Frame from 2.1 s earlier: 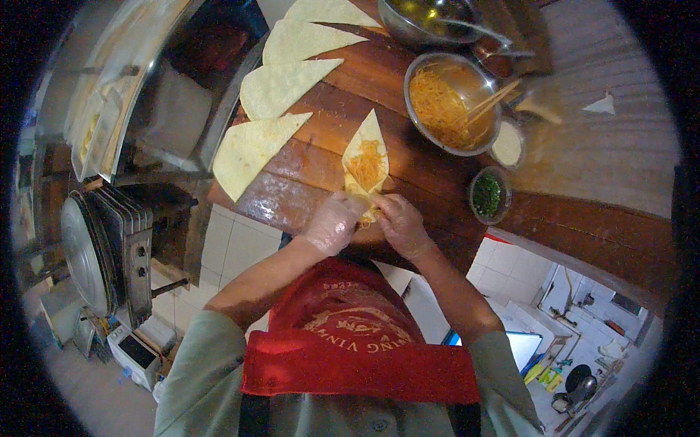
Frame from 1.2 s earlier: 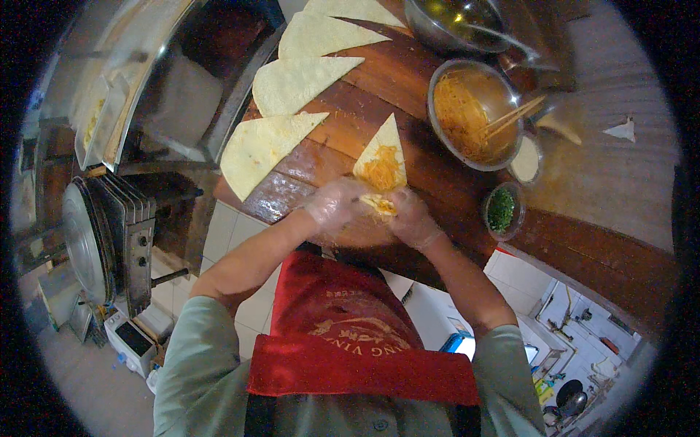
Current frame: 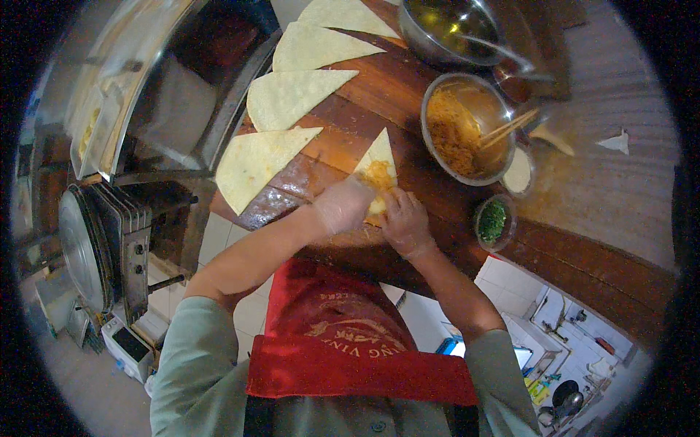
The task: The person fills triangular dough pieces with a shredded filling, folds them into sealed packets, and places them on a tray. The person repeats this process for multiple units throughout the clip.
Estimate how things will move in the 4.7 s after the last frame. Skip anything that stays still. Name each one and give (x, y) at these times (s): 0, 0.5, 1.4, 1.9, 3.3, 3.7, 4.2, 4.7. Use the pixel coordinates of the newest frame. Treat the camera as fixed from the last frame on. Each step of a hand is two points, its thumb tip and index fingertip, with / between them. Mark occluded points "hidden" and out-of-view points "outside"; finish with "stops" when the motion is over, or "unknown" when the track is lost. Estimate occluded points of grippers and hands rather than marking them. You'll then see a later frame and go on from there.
triangular dough wrapper with orange shredded filling: (377, 179) (372, 191) (375, 191) (371, 181) (333, 166) (192, 180) (92, 125) (123, 104)
left hand: (360, 212)/(368, 195) (357, 227)/(368, 207) (355, 213)/(367, 194) (365, 188)/(366, 161) (320, 177)/(326, 169) (178, 193)/(178, 185) (83, 182)/(83, 182) (88, 162)/(85, 163)
right hand: (384, 213)/(386, 193) (383, 229)/(381, 214) (384, 204)/(385, 187) (388, 199)/(383, 180) (343, 178)/(347, 170) (197, 199)/(200, 170) (90, 124)/(97, 117) (122, 101)/(126, 91)

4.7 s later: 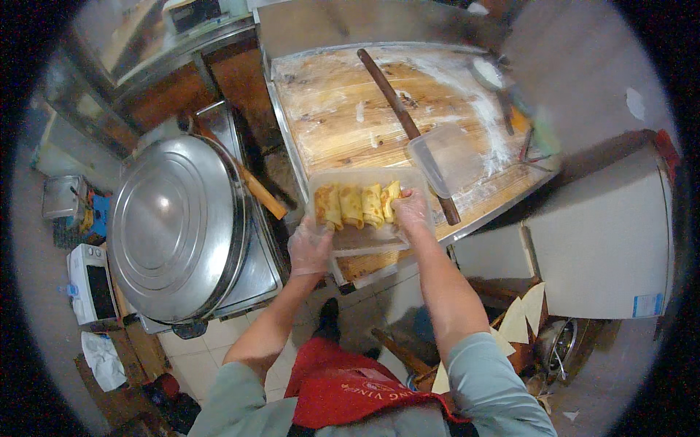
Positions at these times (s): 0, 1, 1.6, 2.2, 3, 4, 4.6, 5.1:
triangular dough wrapper with orange shredded filling: (392, 202) (416, 235) (456, 404) (457, 409) (467, 405) stops
left hand: (330, 229)/(316, 212) (360, 247)/(354, 225) (451, 400)/(457, 398) (457, 409)/(465, 406) (460, 408)/(463, 403) (450, 415)/(451, 412) (439, 420)/(444, 420) (442, 422)/(456, 421)
right hand: (397, 203)/(404, 196) (427, 234)/(419, 218) (463, 403)/(458, 392) (467, 406)/(462, 404) (455, 419)/(464, 417) (435, 423)/(442, 419) (438, 423)/(456, 416) (438, 423)/(445, 418)

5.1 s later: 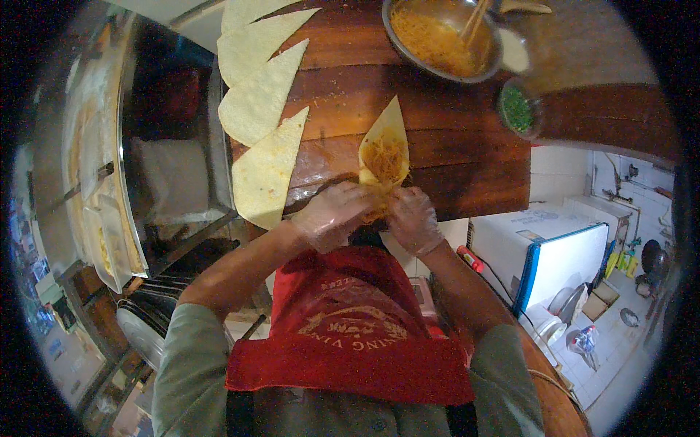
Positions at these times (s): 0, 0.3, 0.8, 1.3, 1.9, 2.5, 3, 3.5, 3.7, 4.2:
triangular dough wrapper with orange shredded filling: (384, 161) (384, 158) (384, 158) (384, 157) (381, 156) (381, 164) (383, 186) stops
clear disposable plastic gloves: hidden hidden hidden hidden hidden hidden (314, 278) (261, 318) (266, 325) (313, 326)
left hand: (360, 226)/(379, 201) (371, 207)/(377, 197) (354, 170)/(344, 155) (337, 130)/(344, 123) (332, 177)/(329, 166) (340, 227)/(337, 221) (283, 288)/(302, 274) (233, 308)/(236, 285) (231, 282)/(248, 270) (308, 293)/(324, 294)
right hand: (392, 215)/(390, 200) (393, 205)/(394, 195) (392, 186)/(394, 184) (386, 181)/(393, 179) (386, 186)/(393, 183) (384, 218)/(397, 194) (329, 254)/(333, 238) (241, 315)/(229, 303) (254, 353)/(236, 332) (313, 340)/(311, 326)

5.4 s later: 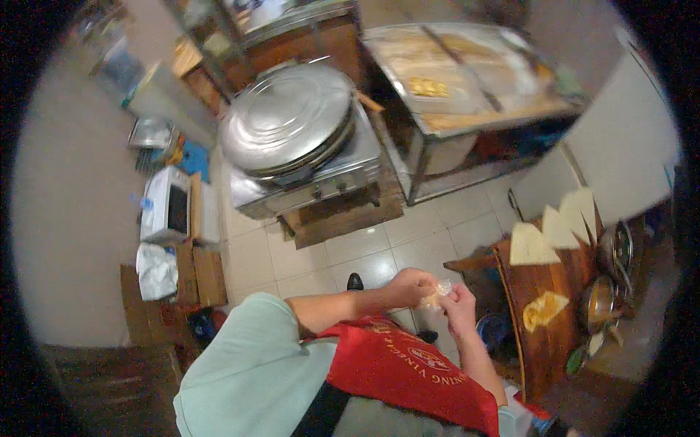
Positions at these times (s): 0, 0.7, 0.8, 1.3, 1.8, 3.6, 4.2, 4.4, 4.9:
clear disposable plastic gloves: (436, 294) (249, 236) (235, 221) (218, 161) hidden hidden hidden hidden hidden
left hand: (433, 289)/(431, 294) (250, 236)/(251, 231) (232, 222)/(231, 219) (215, 167)/(215, 167) (247, 223)/(249, 226) (516, 292)/(516, 287) (522, 296)/(522, 294) (520, 300)/(520, 298) (521, 303)/(521, 301)
right hand: (439, 296)/(440, 291) (251, 241)/(243, 233) (251, 227)/(248, 220) (295, 246)/(302, 251) (291, 259)/(299, 261) (512, 335)/(517, 336) (523, 318)/(527, 319) (521, 326)/(528, 328) (514, 326)/(523, 328)

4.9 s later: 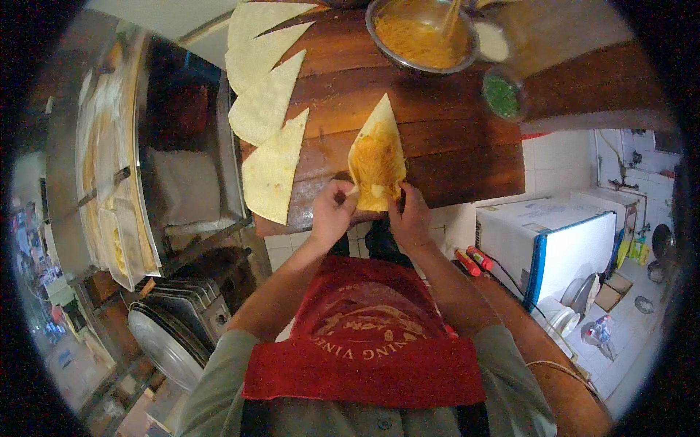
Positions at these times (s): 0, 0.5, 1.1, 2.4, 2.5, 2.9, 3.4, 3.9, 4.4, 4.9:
triangular dough wrapper with orange shredded filling: (377, 161) (375, 155) (380, 143) (368, 141) (369, 142) (366, 138) (365, 131) (362, 127) (353, 139) (348, 138)
left hand: (355, 194)/(352, 192) (354, 191)/(352, 189) (369, 205)/(377, 189) (363, 206)/(363, 178) (364, 204)/(365, 179) (368, 177)/(365, 164) (370, 188)/(374, 174) (373, 182)/(377, 172) (372, 191)/(379, 175) (376, 178)/(374, 169)
right hand: (390, 203)/(401, 184) (381, 202)/(381, 188) (385, 211)/(382, 195) (382, 196)/(384, 182) (381, 196)/(385, 183) (378, 180)/(388, 179) (379, 172)/(391, 173) (392, 185)/(396, 164) (393, 192)/(391, 176) (389, 183)/(388, 164)

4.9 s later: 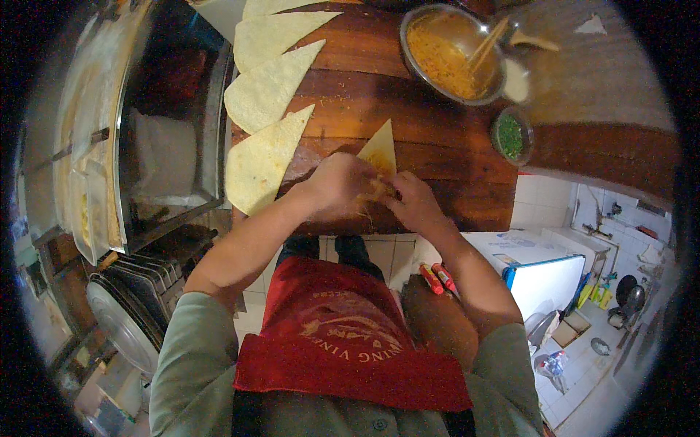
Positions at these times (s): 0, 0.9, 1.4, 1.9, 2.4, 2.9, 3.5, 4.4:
triangular dough wrapper with orange shredded filling: (378, 167) (377, 169) (380, 168) (382, 160) (375, 146) (377, 136) (186, 175) (107, 179)
left hand: (370, 192)/(369, 182) (368, 191)/(365, 177) (364, 187)/(371, 177) (365, 173)/(374, 151) (368, 151)/(368, 134) (367, 141)/(365, 138) (173, 181)/(174, 185) (103, 247)/(95, 246)
right hand: (381, 200)/(384, 180) (385, 194)/(384, 176) (391, 195)/(390, 167) (391, 179)/(389, 156) (386, 173)/(386, 145) (384, 140)/(390, 133) (194, 172)/(204, 164) (107, 183)/(107, 169)

